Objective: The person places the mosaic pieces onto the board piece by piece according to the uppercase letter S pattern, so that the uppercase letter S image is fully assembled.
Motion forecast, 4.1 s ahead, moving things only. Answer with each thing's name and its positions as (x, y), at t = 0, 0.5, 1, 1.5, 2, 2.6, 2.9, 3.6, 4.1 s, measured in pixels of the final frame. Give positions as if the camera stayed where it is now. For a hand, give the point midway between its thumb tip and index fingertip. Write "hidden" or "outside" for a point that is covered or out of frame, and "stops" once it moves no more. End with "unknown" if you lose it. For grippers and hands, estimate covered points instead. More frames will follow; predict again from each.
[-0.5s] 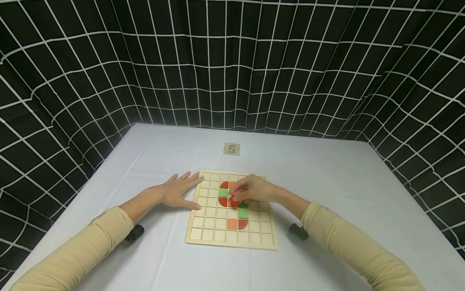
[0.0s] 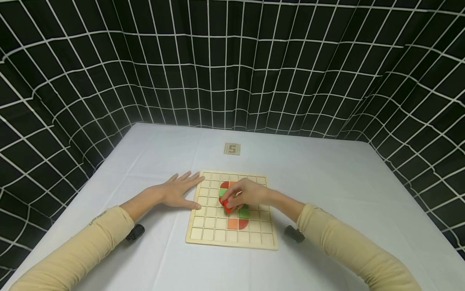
red quarter-circle mosaic piece: (227, 207) (220, 216) (220, 221) stops
right hand: (229, 206) (223, 215) (222, 221) (223, 222) (224, 222) (222, 218) (221, 208) (263, 133) (315, 111)

